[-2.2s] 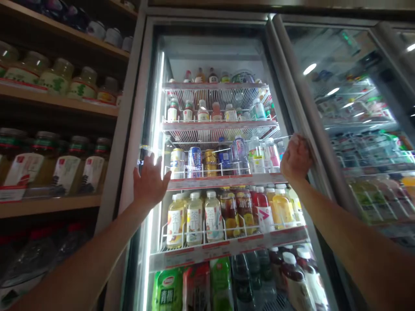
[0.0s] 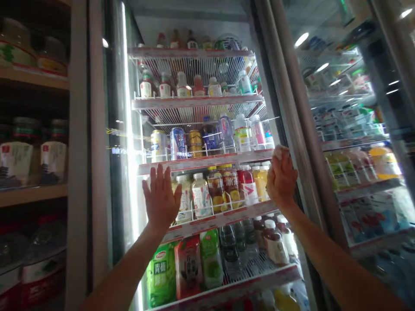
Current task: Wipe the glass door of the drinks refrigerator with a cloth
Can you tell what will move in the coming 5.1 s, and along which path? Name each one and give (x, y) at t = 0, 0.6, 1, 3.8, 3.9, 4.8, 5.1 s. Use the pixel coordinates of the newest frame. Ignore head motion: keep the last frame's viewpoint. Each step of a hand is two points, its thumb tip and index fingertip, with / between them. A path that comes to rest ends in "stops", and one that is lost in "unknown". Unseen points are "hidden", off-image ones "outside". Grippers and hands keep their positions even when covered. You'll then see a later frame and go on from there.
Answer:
small white cloth: (280, 153) (278, 165) (237, 178) (255, 218) (293, 204) (269, 244) (236, 283)
left hand: (180, 184)/(169, 166) (182, 196)/(171, 176) (182, 211)/(173, 192) unknown
right hand: (270, 168)/(272, 154) (264, 183)/(267, 166) (238, 200)/(234, 184) (259, 243)/(250, 225) (279, 227)/(280, 210) (272, 270)/(264, 255) (251, 306)/(231, 295)

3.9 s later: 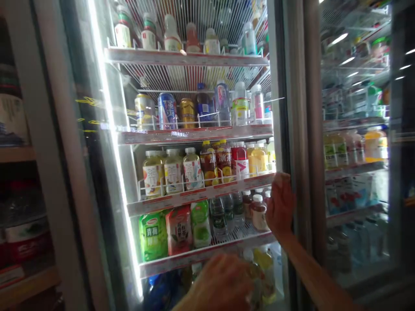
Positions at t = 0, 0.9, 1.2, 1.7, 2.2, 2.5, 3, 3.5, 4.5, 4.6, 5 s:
small white cloth: (281, 180) (253, 215) (220, 245) (174, 257) (123, 277) (115, 192) (113, 141) (178, 123) (242, 100) (277, 99) (233, 103)
left hand: (234, 297)/(241, 284) (185, 247)/(185, 231) (179, 263)/(182, 244) (136, 274)/(130, 254) (102, 289)/(94, 266) (88, 263)/(73, 243) (89, 213)/(74, 192) (122, 174)/(109, 155) (131, 138)/(113, 119) stops
right hand: (265, 201)/(268, 185) (254, 235)/(247, 223) (232, 262)/(215, 254) (189, 272)/(173, 266) (142, 293)/(122, 289) (139, 212)/(108, 203) (135, 169)/(102, 149) (186, 153)/(171, 131) (238, 121)/(238, 102) (264, 112)/(271, 96) (237, 122)/(230, 108)

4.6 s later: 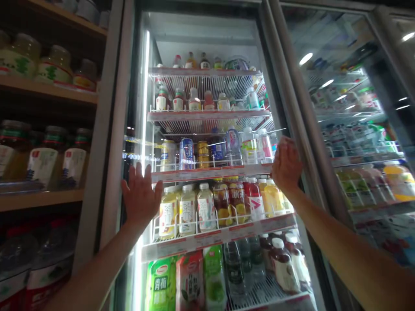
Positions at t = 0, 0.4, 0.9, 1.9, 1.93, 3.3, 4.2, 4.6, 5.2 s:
small white cloth: (284, 143) (246, 148) (229, 139) (156, 137) (148, 144) (291, 161) (241, 198) (253, 205) (249, 241)
left hand: (161, 181)/(149, 166) (159, 180)/(148, 166) (153, 167)/(142, 153) (141, 175)/(132, 160) (139, 175)/(129, 160) (205, 194)/(198, 174) (207, 214)/(201, 194) (208, 221)/(203, 201) (213, 251)/(208, 230)
right hand: (274, 154)/(279, 140) (251, 164)/(243, 151) (235, 158)/(227, 145) (162, 160)/(151, 145) (160, 163)/(147, 148) (282, 175)/(283, 159) (247, 221)/(239, 206) (256, 227)/(251, 210) (259, 266)/(249, 248)

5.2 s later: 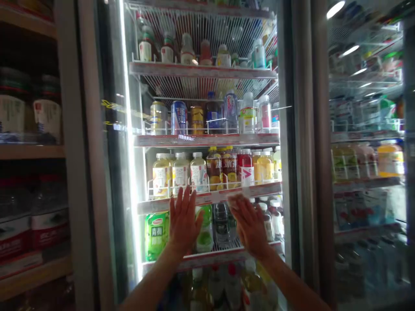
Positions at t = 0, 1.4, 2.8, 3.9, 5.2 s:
small white cloth: (235, 202) (227, 193) (146, 166) (148, 130) (147, 107)
left hand: (200, 208)/(196, 190) (201, 244)/(202, 222) (169, 184)/(162, 166) (168, 147)/(160, 130) (169, 124)/(159, 103)
right hand: (241, 221)/(233, 207) (226, 214)/(224, 197) (245, 182)/(250, 164) (245, 186)/(248, 165) (242, 143)/(248, 128)

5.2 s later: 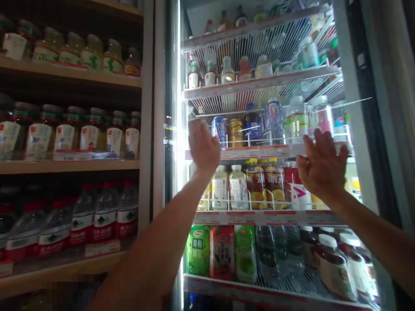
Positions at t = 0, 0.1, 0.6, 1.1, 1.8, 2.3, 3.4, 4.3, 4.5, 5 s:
small white cloth: (196, 125) (244, 129) (205, 129) (176, 154) (221, 200) (201, 234) (192, 211) (285, 179) (311, 172) (403, 256)
left hand: (213, 138)/(205, 120) (255, 151)/(255, 131) (220, 145)/(215, 125) (196, 166)/(187, 149) (232, 227)/(231, 206) (214, 257)/(209, 239) (209, 230)/(203, 213) (289, 210)/(299, 189) (316, 208)/(330, 187) (395, 286)/outside
right hand: (296, 155)/(303, 136) (298, 155)/(303, 137) (297, 156)/(299, 139) (298, 157)/(299, 139) (267, 195)/(267, 173) (277, 236)/(279, 213) (283, 228)/(284, 208) (384, 248)/(396, 220) (406, 251)/outside outside

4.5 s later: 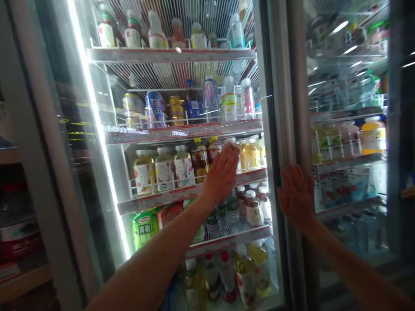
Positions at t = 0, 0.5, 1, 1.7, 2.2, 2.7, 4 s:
small white cloth: (231, 145) (279, 192) (262, 132) (254, 119) (215, 105) (184, 96) (111, 96)
left hand: (234, 173)/(242, 155) (274, 210)/(284, 198) (263, 158)/(272, 141) (248, 140)/(257, 124) (216, 129)/(222, 109) (193, 120)/(195, 102) (131, 120)/(127, 98)
right hand: (278, 189)/(284, 170) (304, 190)/(311, 170) (293, 178)/(300, 157) (266, 152)/(271, 130) (242, 136)/(245, 117) (220, 121)/(222, 104) (218, 124)/(219, 107)

